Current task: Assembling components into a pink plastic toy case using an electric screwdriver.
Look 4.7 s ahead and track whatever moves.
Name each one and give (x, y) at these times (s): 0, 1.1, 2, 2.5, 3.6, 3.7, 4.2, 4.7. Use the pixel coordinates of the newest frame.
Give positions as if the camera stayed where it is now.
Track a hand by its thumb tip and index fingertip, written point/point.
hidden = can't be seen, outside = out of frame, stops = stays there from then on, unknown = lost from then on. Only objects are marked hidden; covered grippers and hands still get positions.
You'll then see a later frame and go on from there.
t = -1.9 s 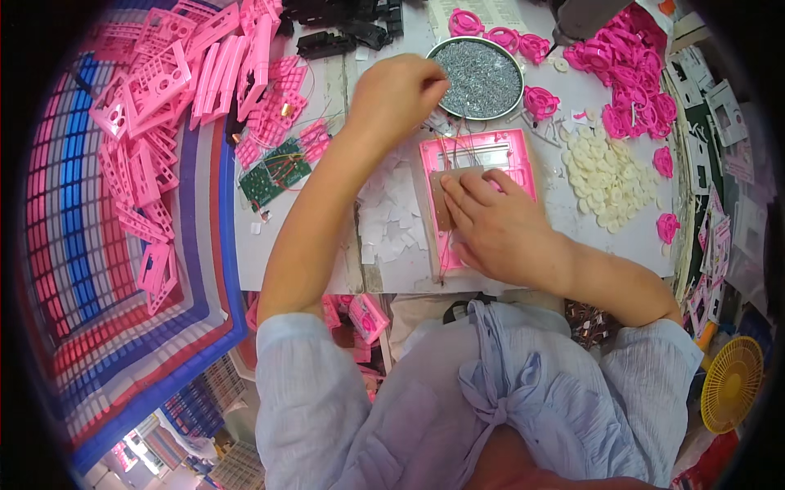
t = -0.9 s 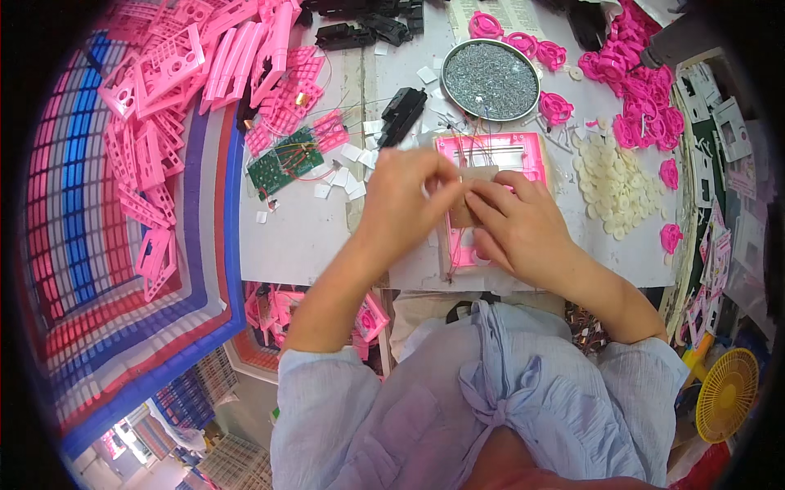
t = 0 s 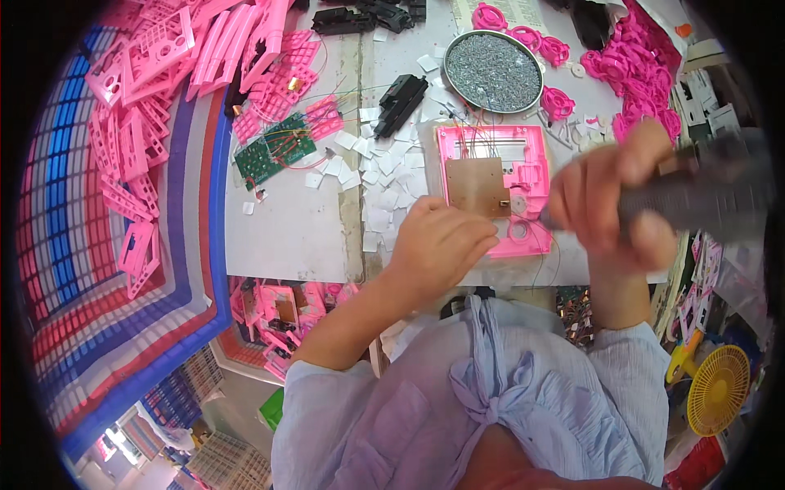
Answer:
gray electric screwdriver: (687, 200) (661, 162) (681, 225) (670, 191) (644, 218) (644, 225) (598, 134) (585, 90)
left hand: (493, 240)/(488, 232) (488, 225)/(474, 222) (490, 217)/(491, 211) (490, 108)/(483, 99) (471, 229)/(471, 224) (472, 231)/(471, 223) (485, 252)/(476, 217) (455, 251)/(453, 225)
right hand: (645, 224)/(618, 151) (560, 170)/(565, 146) (616, 257)/(601, 194) (594, 207)/(586, 166) (551, 274)/(539, 207) (546, 276)/(537, 208) (469, 168)/(479, 144) (487, 146)/(479, 120)

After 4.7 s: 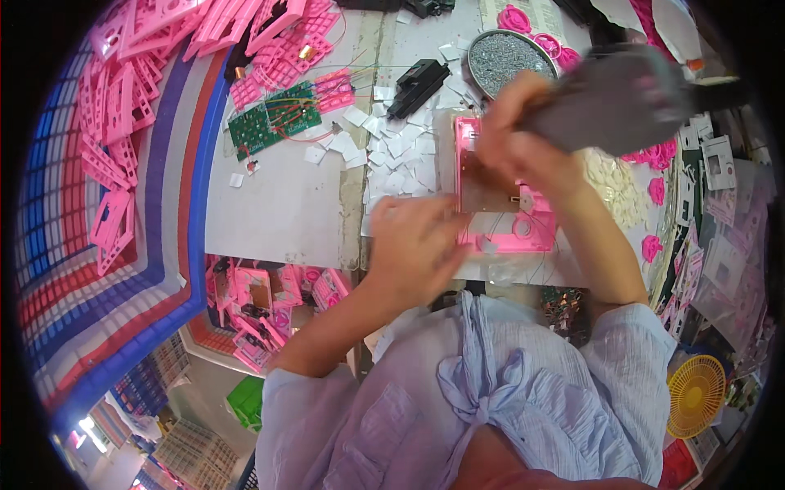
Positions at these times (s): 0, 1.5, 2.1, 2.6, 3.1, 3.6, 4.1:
gray electric screwdriver: (607, 102) hidden (670, 106) stops
left hand: (456, 243)/(456, 216) (460, 233)/(461, 218) (468, 231)/(468, 224) (470, 242)/(467, 225) (472, 232)/(470, 218) (473, 226)/(470, 216) (468, 225)/(468, 213)
right hand: (517, 139)/(510, 113) (487, 218)/(483, 201) stops

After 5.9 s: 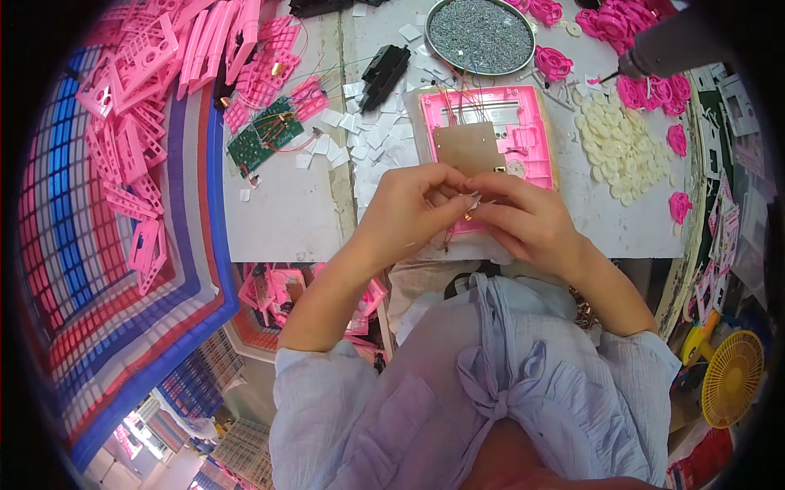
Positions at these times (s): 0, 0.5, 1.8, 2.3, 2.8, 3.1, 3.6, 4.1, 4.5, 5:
left hand: (462, 201)/(467, 188) (467, 208)/(463, 199) (436, 243)/(428, 245) (435, 175)/(454, 189) (455, 207)/(482, 207) (503, 218)/(496, 198) (502, 236)/(505, 224) (500, 237)/(504, 224) (503, 244)/(512, 230) (502, 242)/(511, 227)
right hand: (485, 222)/(480, 207) (487, 219)/(480, 207) (495, 228)/(473, 195) (503, 237)/(479, 206) (517, 215)/(508, 178) (530, 196)/(526, 183) (548, 223)/(546, 210) (547, 226)/(544, 214) (547, 235)/(547, 229) (550, 231)/(551, 218)

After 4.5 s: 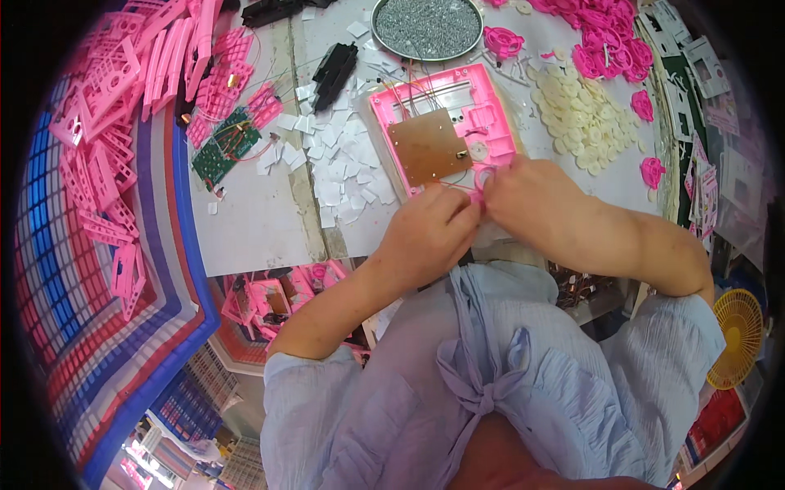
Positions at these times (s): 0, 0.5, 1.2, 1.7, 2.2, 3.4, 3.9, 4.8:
left hand: (469, 229)/(475, 213) (467, 227)/(474, 211) (460, 230)/(495, 208) (467, 233)/(501, 198) (440, 174)/(451, 152) (410, 84)/(401, 84) (427, 101)/(422, 95) (447, 118)/(446, 109)
right hand: (513, 215)/(511, 209) (515, 211)/(514, 197) (515, 204)/(520, 193) (528, 227)/(518, 204) (432, 97)/(445, 95) (434, 126)/(433, 116) (467, 120)/(446, 87) (479, 148)/(485, 142)

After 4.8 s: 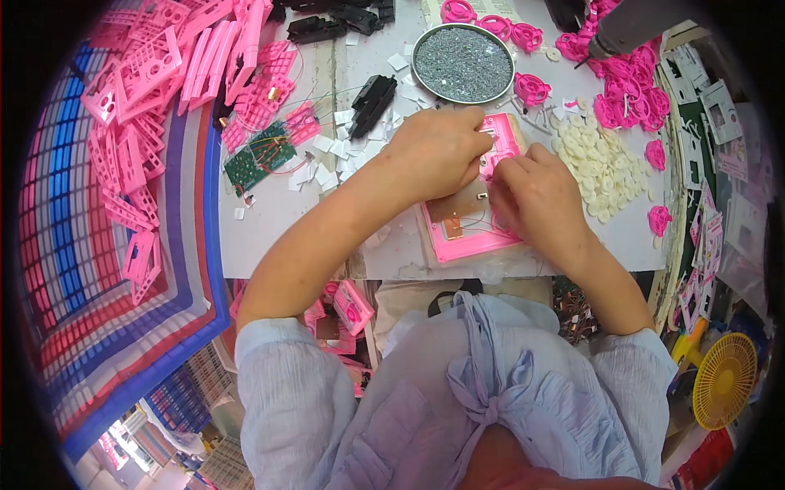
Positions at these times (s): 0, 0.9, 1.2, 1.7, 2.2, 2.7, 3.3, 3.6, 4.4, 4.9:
left hand: (474, 158)/(474, 149) (464, 149)/(454, 145) (461, 155)/(458, 149) (469, 147)/(461, 143) (472, 143)/(468, 131) (412, 122)/(397, 126) (456, 150)/(450, 147) (455, 153)/(449, 152) (449, 166)/(448, 162) (447, 161)/(445, 158)
right hand: (500, 189)/(507, 184) (488, 159)/(492, 150) (501, 177)/(494, 167) (504, 178)/(489, 168) (495, 178)/(481, 163) (507, 184)/(490, 170) (467, 140)/(466, 130) (482, 166)/(464, 134) (462, 5)/outside outside

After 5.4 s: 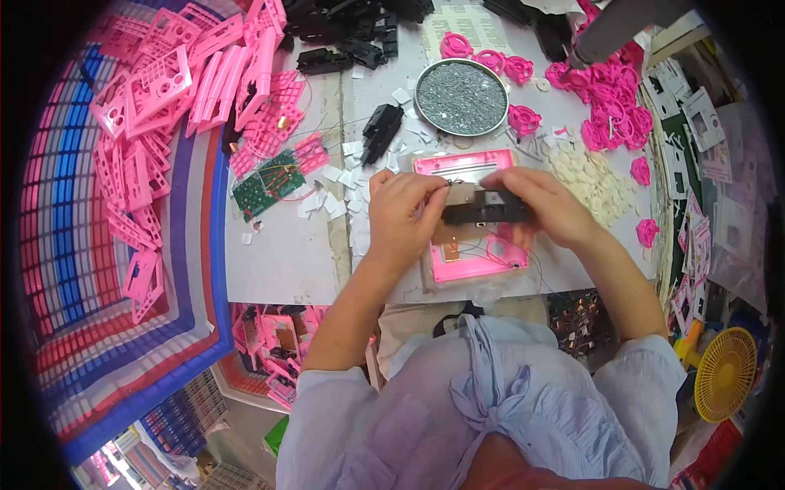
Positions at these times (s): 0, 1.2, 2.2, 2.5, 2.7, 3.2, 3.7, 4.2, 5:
gray electric screwdriver: (622, 26) (622, 26) (622, 26) (622, 26) (622, 26) (622, 26) (601, 23) (554, 39) (564, 185)
black plastic module: (486, 208) (463, 212) (457, 217) (455, 220) (458, 219) (470, 207) stops
left hand: (443, 192)/(440, 189) (444, 209)/(446, 198) (445, 209)/(444, 202) (456, 202)/(447, 197) (460, 201)/(452, 195) (462, 200)/(453, 195) (450, 105)/(447, 102) (459, 90)/(458, 89) (475, 227)/(475, 210)
right hand: (511, 181)/(493, 178) (489, 232)/(467, 190) (486, 228)/(467, 204) (487, 227)/(474, 205) (491, 225)/(478, 202) (507, 223)/(489, 185) (616, 21)/(614, 3) (527, 44)/outside (567, 239)/(553, 161)

